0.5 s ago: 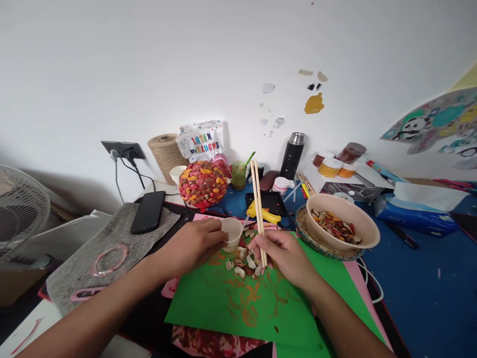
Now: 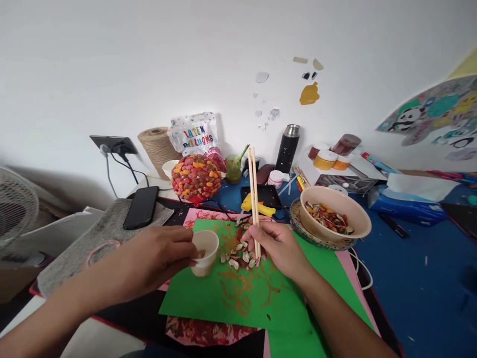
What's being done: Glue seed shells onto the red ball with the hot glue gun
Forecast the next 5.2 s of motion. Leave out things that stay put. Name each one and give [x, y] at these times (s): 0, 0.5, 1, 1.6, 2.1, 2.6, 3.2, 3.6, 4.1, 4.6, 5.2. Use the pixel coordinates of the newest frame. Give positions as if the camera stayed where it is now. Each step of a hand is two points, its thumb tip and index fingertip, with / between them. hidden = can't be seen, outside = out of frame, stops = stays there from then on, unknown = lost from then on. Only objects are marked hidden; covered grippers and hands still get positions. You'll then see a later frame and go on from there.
small white paper cup: [203, 252] [235, 254] [228, 263] [246, 252] [217, 230] [223, 232] [241, 242] [248, 240] [216, 230] [236, 233] [223, 228]
wooden chopstick: [253, 203] [252, 203] [258, 201] [255, 201] [254, 203] [248, 206] [263, 196] [263, 196] [257, 200] stops
wooden chopstick: [256, 203] [256, 203] [261, 201] [258, 200] [257, 201] [251, 205] [267, 196] [266, 195] [260, 198] stops
left hand: [195, 254]/[195, 266] [227, 259]/[232, 266] [218, 263]/[221, 274] [236, 253]/[238, 261] [209, 234]/[211, 241] [212, 237]/[215, 243] [232, 230]/[221, 245] [237, 230]/[228, 248] [207, 237]/[207, 242] [227, 239]/[227, 242] [212, 234]/[215, 237]
right hand: [249, 226]/[243, 242] [250, 225]/[243, 242] [252, 220]/[246, 238] [257, 216]/[249, 231] [256, 216]/[248, 231] [248, 221]/[244, 237] [263, 211]/[253, 226] [262, 210]/[254, 227] [258, 214]/[250, 229] stops

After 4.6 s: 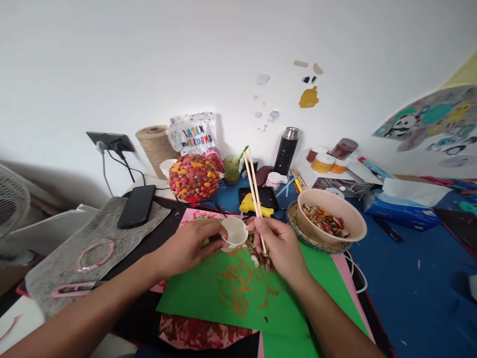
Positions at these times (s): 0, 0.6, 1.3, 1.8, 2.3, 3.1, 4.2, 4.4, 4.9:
small white paper cup: [233, 234] [220, 228] stops
wooden chopstick: [254, 202] [254, 201] [231, 207] [213, 194] [186, 171] [154, 153] [215, 194] [217, 200] [186, 167]
wooden chopstick: [258, 201] [257, 200] [235, 207] [216, 193] [190, 170] [157, 151] [218, 194] [221, 200] [241, 189]
left hand: [224, 240]/[224, 243] [209, 235]/[211, 237] [221, 194]/[229, 189] [221, 180]/[217, 194] [189, 155]/[192, 167] [153, 141]/[164, 154] [223, 179]/[217, 191] [228, 183]/[223, 194] [195, 159]/[198, 158]
right hand: [255, 216]/[246, 231] [254, 217]/[246, 232] [233, 222]/[229, 240] [213, 204]/[221, 225] [252, 207]/[251, 203] [260, 208]/[253, 205] [220, 214]/[220, 225] [215, 215]/[220, 233] [227, 204]/[224, 223]

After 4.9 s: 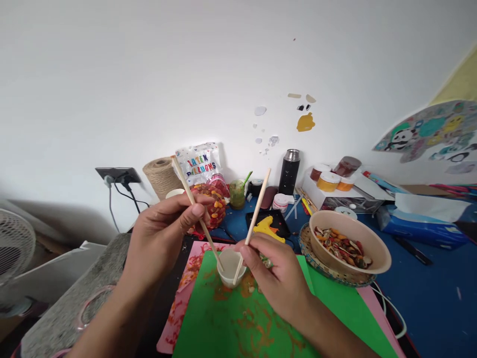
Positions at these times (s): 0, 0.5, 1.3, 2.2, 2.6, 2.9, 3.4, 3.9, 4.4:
wooden chopstick: [198, 214] [225, 224] [215, 227] [216, 233] [197, 227] [209, 223] [225, 236] [223, 228] [229, 225]
wooden chopstick: [252, 226] [254, 232] [248, 238] [252, 242] stops
left hand: [207, 207]/[209, 201] [237, 224]/[233, 225] [227, 234]/[224, 239] [227, 240]/[226, 241] [214, 231]/[215, 230] [209, 238]/[223, 212] [227, 240]/[232, 231] [231, 245]/[222, 239] [233, 244]/[232, 237]
right hand: [240, 246]/[237, 266] [246, 249]/[240, 257] [242, 241]/[245, 259] [242, 249]/[241, 262] [241, 251]/[241, 264] [241, 250]/[241, 265] [241, 251]/[248, 269] stops

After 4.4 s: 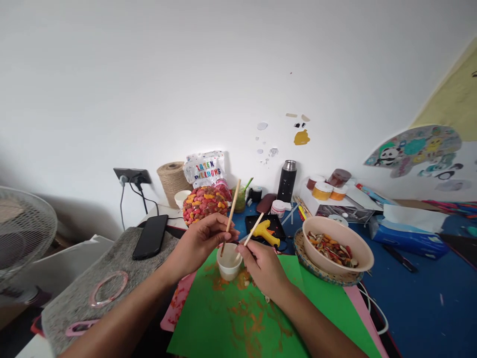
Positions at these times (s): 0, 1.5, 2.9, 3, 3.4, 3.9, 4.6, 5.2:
wooden chopstick: [230, 218] [195, 212] [240, 267] [239, 262] [233, 253] [241, 257] [214, 212] [234, 228]
wooden chopstick: [250, 236] [270, 226] [246, 255] [242, 255] [238, 249] [246, 255] [264, 229] [254, 234]
left hand: [233, 233]/[232, 229] [200, 207]/[202, 220] [250, 247]/[251, 259] [247, 242]/[248, 256] [241, 240]/[242, 252] [250, 251]/[251, 263] [222, 215]/[225, 217] [237, 235]/[237, 240]
right hand: [239, 245]/[242, 261] [255, 232]/[244, 237] [245, 250]/[234, 227] [247, 250]/[236, 225] [247, 240]/[234, 241] [246, 237]/[246, 251] [255, 235]/[249, 240] [247, 246]/[248, 257]

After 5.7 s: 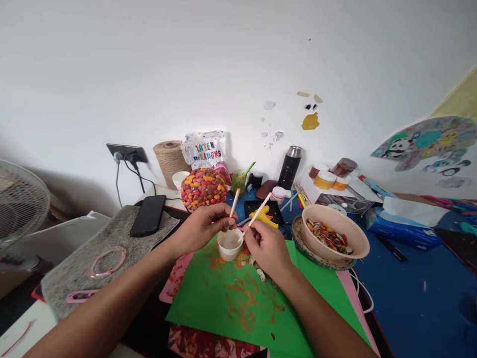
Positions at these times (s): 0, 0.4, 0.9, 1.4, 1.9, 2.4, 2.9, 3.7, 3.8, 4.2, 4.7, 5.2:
wooden chopstick: [232, 212] [227, 211] [225, 209] [223, 207] [224, 208] [223, 209] [225, 211] stops
wooden chopstick: [254, 218] [249, 209] [249, 214] stops
right hand: [246, 227]/[249, 240] [243, 223]/[247, 236] [243, 225]/[248, 238] [243, 225]/[244, 237] [244, 225]/[245, 236] [243, 225]/[244, 236] [244, 227]/[243, 236] [243, 227]/[238, 235] stops

